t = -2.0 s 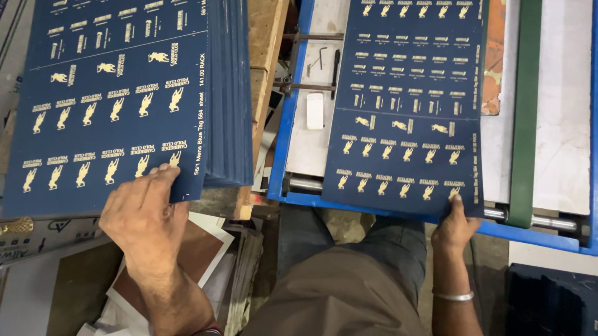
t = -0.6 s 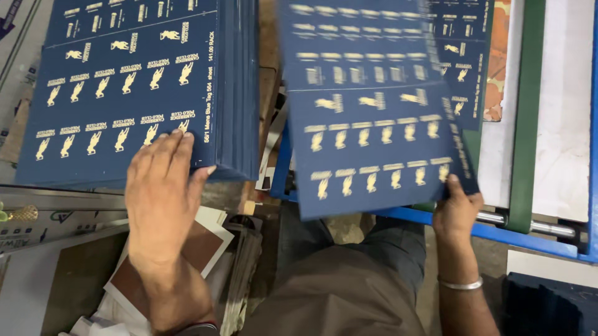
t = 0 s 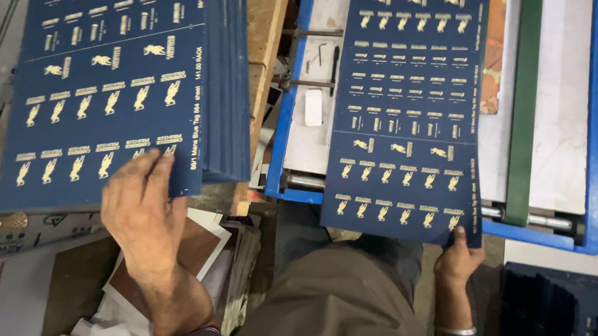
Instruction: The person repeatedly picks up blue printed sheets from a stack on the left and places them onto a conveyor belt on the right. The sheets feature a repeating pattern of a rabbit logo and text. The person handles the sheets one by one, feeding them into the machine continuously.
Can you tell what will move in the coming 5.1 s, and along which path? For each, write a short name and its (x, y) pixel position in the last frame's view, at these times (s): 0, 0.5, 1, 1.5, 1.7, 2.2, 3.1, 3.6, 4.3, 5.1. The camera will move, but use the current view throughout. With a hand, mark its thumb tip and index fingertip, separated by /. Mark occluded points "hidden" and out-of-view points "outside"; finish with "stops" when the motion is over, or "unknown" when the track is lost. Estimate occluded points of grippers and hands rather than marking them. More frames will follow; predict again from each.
blue printed sheet: (406, 138) (422, 133) (422, 87) (422, 87) (422, 87) (422, 87) (422, 87) (422, 87) hidden hidden
blue printed sheet: (107, 75) (111, 69) (107, 74) (89, 73) (126, 92) (297, 98) (399, 140) (411, 104) (396, 4) (396, 4)
blue printed sheet: hidden hidden hidden (184, 133) (184, 133) (184, 133) (107, 64) (108, 68) (148, 91) (413, 97)
left hand: (176, 183)/(170, 157) (176, 185)/(170, 165) (179, 199)/(172, 164) (134, 183)/(132, 167) (215, 206)/(216, 184) (258, 221)/(230, 178) (179, 181)/(169, 148) (179, 184)/(174, 159) (254, 194)/(254, 159) (187, 175)/(168, 141)
right hand: (458, 227)/(466, 217) (456, 219)/(462, 211) (438, 195)/(432, 192) (396, 198)/(388, 212) (363, 213)/(352, 184) (414, 169)/(416, 159) (452, 231)/(458, 221) (453, 183)/(458, 177) (349, 214)/(333, 183) (473, 173)/(483, 163)

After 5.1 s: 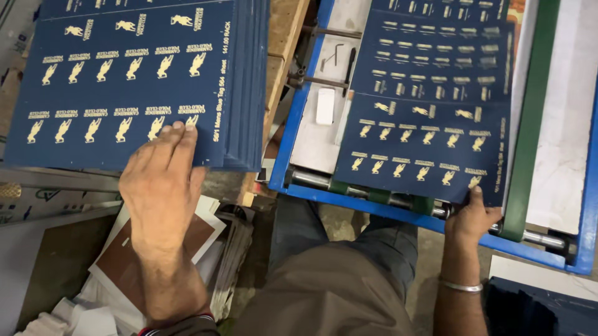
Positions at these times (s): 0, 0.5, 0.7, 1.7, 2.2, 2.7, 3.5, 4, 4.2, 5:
blue printed sheet: (428, 107) (413, 144) (416, 144) (300, 57) (300, 57) (300, 57) (300, 57) (300, 57) (300, 57) hidden
blue printed sheet: (126, 61) (132, 52) (138, 44) (153, 89) (340, 78) (429, 133) (408, 134) (418, 100) (420, 88) (422, 41)
blue printed sheet: hidden hidden hidden (80, 134) (80, 134) (80, 134) (80, 134) (80, 134) (80, 134) (190, 88)
left hand: (204, 164)/(190, 128) (193, 163)/(191, 145) (193, 166)/(190, 146) (217, 173)/(220, 156) outside/(343, 320) outside/(326, 320) (271, 218)/(238, 163) outside/(300, 230) (242, 221)/(202, 139) (269, 195)/(267, 165)
right hand: (476, 187)/(487, 178) (450, 238)/(457, 229) (448, 241)/(452, 234) (389, 191)/(378, 175) (429, 168)/(436, 150) (474, 209)/(486, 200) (453, 218)/(461, 209) (467, 178)/(488, 177) (465, 160)/(480, 159) (343, 196)/(330, 165)

